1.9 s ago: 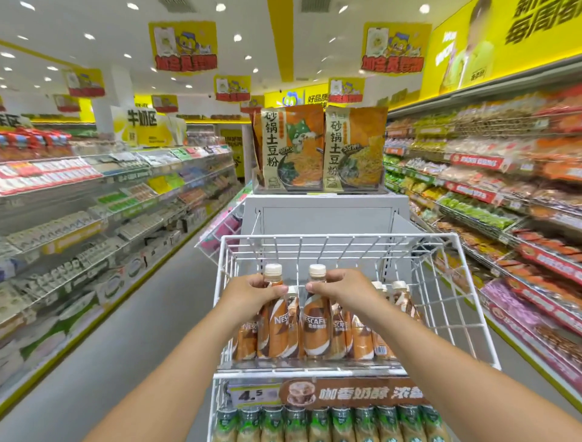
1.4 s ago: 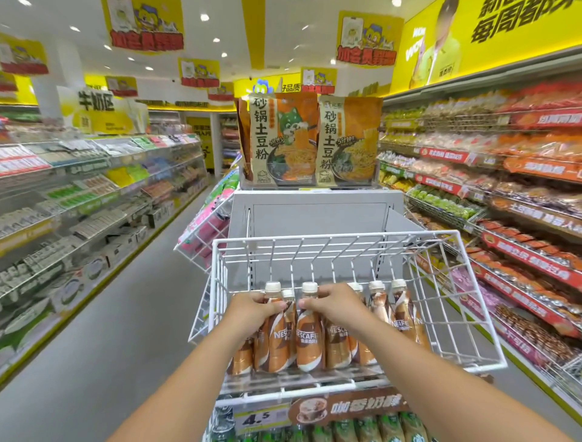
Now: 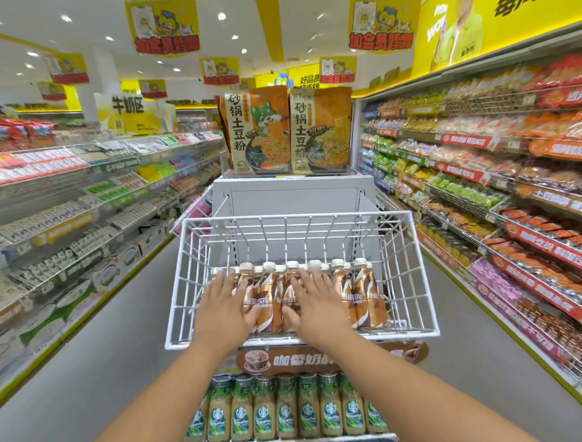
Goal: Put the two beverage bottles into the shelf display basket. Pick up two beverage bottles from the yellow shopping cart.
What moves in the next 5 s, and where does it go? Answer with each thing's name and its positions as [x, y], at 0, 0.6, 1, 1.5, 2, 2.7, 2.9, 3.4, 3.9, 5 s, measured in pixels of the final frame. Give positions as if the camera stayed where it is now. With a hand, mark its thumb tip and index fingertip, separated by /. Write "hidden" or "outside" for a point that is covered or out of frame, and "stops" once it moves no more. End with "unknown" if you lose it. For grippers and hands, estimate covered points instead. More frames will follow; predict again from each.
left hand: [259, 302]/[243, 277] [311, 352]/[285, 309] outside/[372, 390] unknown
right hand: [284, 303]/[294, 273] [341, 360]/[352, 311] outside/[479, 418] unknown

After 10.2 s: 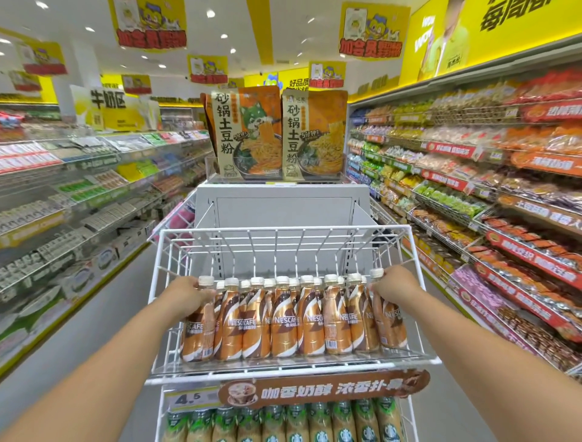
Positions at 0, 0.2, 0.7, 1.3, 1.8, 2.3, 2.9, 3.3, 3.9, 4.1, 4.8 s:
left hand: [218, 289]/[201, 282] [216, 291]/[201, 296] [214, 291]/[196, 286] [210, 285]/[195, 282] [233, 309]/[217, 275] [280, 378]/[256, 320] outside unknown
right hand: [369, 286]/[384, 287] [376, 287]/[379, 290] [376, 289]/[381, 279] [384, 294]/[386, 279] [365, 302]/[377, 280] [405, 373]/[411, 318] outside unknown

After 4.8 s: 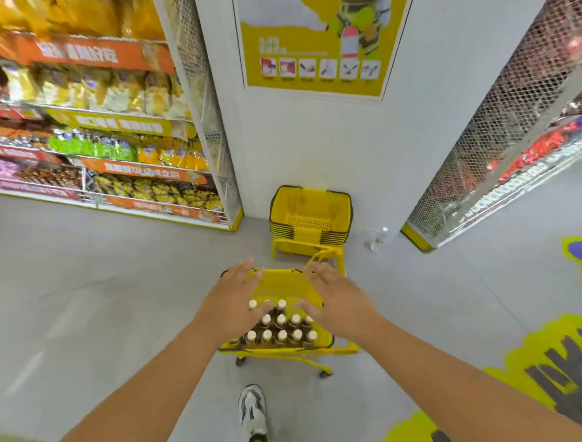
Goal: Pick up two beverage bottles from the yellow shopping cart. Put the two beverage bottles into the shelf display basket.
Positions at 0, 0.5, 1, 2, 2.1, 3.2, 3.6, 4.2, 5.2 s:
brown Nescafe coffee bottle: [263, 309] [263, 309] [263, 309] [270, 299] [270, 296] [193, 110] [119, 43] outside hidden
brown Nescafe coffee bottle: [281, 309] [281, 309] [281, 309] [284, 301] [284, 299] [269, 117] [233, 42] [101, 58] hidden
left hand: [273, 299]/[262, 268] [262, 291]/[261, 276] [271, 308]/[270, 291] [274, 298]/[272, 293] [274, 295]/[272, 290] [202, 99]/[201, 88] [123, 7]/outside outside unknown
right hand: [298, 296]/[305, 263] [278, 286]/[289, 272] [278, 305]/[284, 292] [280, 299]/[284, 295] [280, 296]/[285, 292] [266, 109]/[272, 97] [224, 16]/[228, 4] [57, 24]/[56, 12] unknown

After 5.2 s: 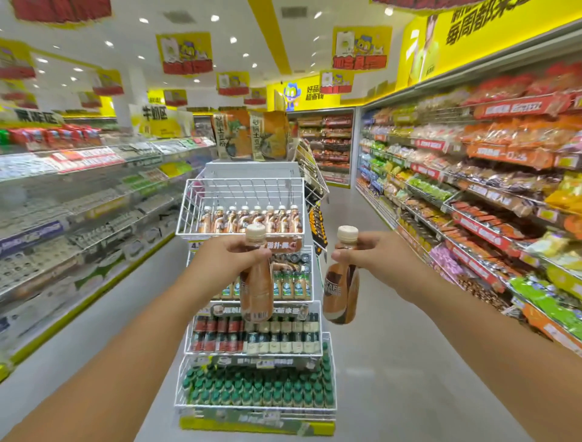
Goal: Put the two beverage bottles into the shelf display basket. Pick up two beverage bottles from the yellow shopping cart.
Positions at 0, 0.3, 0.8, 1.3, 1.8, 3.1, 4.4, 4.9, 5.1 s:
brown Nescafe coffee bottle: [256, 274] [217, 262] [224, 224] [256, 205] [266, 213] [271, 218] [265, 217] stops
brown Nescafe coffee bottle: [342, 276] [300, 264] [291, 228] [285, 206] [283, 215] stops
left hand: [270, 251]/[266, 248] [228, 242]/[226, 238] [231, 210]/[228, 211] [261, 192]/[259, 194] [273, 202]/[271, 205] [274, 199]/[270, 194] [259, 250]/[257, 228] [310, 313]/[314, 278] [367, 362]/[374, 319]
right hand: [333, 254]/[336, 251] [289, 244]/[293, 241] [283, 214]/[285, 213] [280, 193]/[283, 195] [276, 202]/[281, 205] [279, 202]/[288, 200] [271, 251]/[286, 233] [326, 322]/[358, 296] [396, 381]/[442, 351]

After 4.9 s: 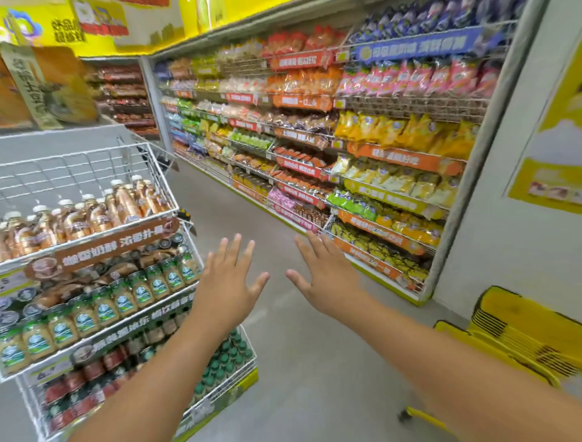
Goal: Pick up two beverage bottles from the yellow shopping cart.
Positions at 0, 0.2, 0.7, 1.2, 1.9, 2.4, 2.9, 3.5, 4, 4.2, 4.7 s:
brown Nescafe coffee bottle: hidden hidden [441, 359] [441, 359] [441, 359] [441, 359] [442, 359] [446, 354] [475, 328] [498, 301] [546, 213]
brown Nescafe coffee bottle: hidden hidden [455, 367] [455, 367] [455, 367] [455, 367] [456, 366] [459, 364] [498, 340] [526, 313] outside
left hand: [273, 270]/[255, 237] [350, 277]/[327, 246] outside/[576, 276] outside/[574, 278] [489, 319]/[472, 309] [461, 354]/[452, 340] [451, 359]/[444, 353] [453, 357]/[450, 351] [483, 329]/[478, 323] [504, 303]/[499, 295] [554, 213]/[550, 206]
right hand: [294, 269]/[305, 235] [375, 277]/[384, 242] outside outside [506, 331]/[513, 326] [468, 360]/[473, 357] [453, 363]/[456, 361] [455, 360]/[457, 360] [495, 338]/[498, 336] [523, 311]/[526, 309] outside

